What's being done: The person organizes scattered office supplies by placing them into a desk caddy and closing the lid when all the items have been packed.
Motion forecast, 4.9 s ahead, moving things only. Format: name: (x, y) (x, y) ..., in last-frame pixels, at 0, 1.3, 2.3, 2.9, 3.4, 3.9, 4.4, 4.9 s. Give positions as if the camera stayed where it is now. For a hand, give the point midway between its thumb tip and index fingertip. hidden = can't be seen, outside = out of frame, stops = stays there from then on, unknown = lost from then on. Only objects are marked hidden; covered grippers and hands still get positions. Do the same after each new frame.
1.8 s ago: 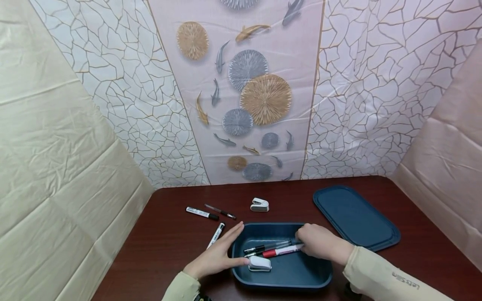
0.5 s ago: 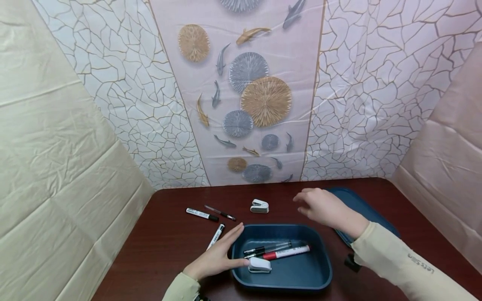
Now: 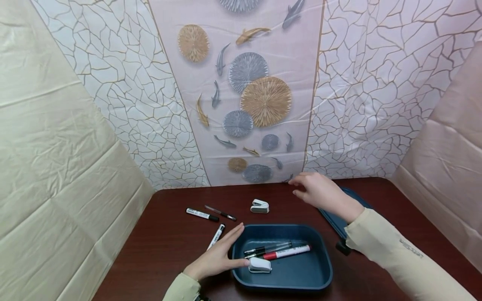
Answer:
small white stapler: (260, 207) (260, 207) (260, 207) (259, 205) (260, 206) (260, 203) (267, 190) (276, 166)
right hand: (295, 188) (274, 167) (266, 193) (263, 203) (261, 205) (262, 204) (269, 189) (280, 168)

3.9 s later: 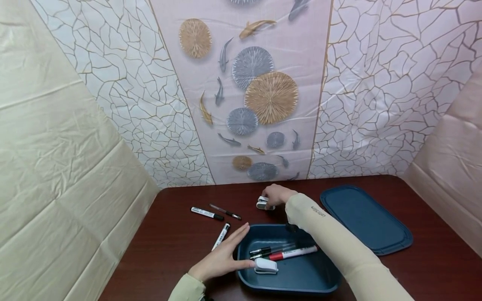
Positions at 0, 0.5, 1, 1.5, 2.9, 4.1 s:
small white stapler: (266, 203) (273, 189) (282, 165) (287, 150) (308, 143) (301, 190)
right hand: (268, 203) (275, 189) (286, 167) (290, 149) (310, 144) (302, 190)

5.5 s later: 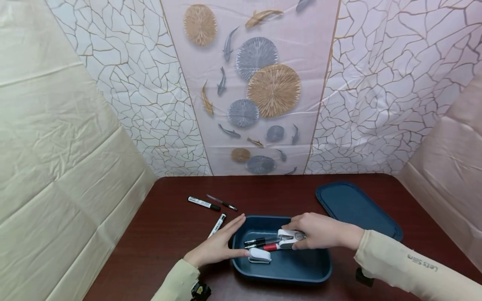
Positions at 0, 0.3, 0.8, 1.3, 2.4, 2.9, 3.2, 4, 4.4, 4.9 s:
small white stapler: (291, 239) (291, 243) (288, 250) (283, 254) (276, 254) stops
right hand: (290, 236) (292, 242) (289, 249) (283, 253) (277, 253) (275, 249) (276, 240) (287, 207) (295, 194) (302, 181)

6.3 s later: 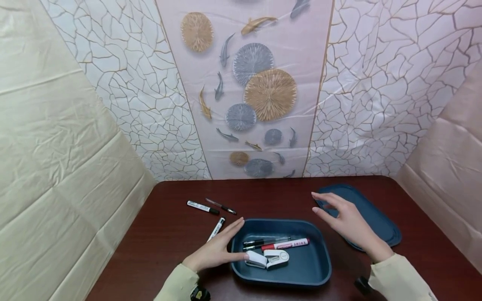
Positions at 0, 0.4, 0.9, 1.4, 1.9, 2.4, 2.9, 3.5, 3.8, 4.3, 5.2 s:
right hand: (316, 201) (316, 211) (314, 217) (310, 220) stops

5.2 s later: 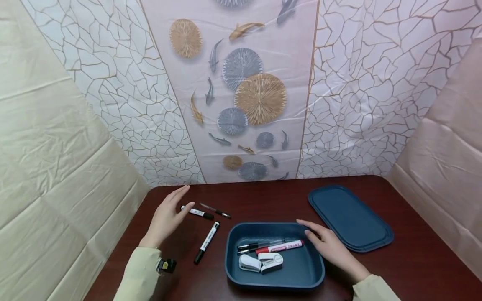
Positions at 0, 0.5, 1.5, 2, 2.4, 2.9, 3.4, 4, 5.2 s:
white marker with black cap: (197, 212) (197, 212) (198, 213) (199, 213) (199, 213) (200, 216) (200, 217) (200, 218) (186, 178)
left hand: (197, 194) (199, 197) (201, 208) (202, 213) (202, 215) (202, 217) (203, 219) (202, 220) (187, 181)

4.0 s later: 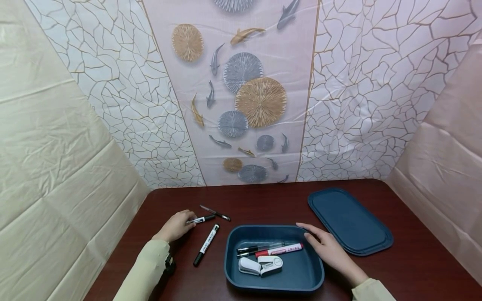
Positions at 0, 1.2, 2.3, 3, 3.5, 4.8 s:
white marker with black cap: (200, 220) (186, 180) (202, 162) (233, 168) (253, 185) (295, 239)
left hand: (202, 222) (187, 183) (202, 165) (232, 171) (251, 186) (288, 232)

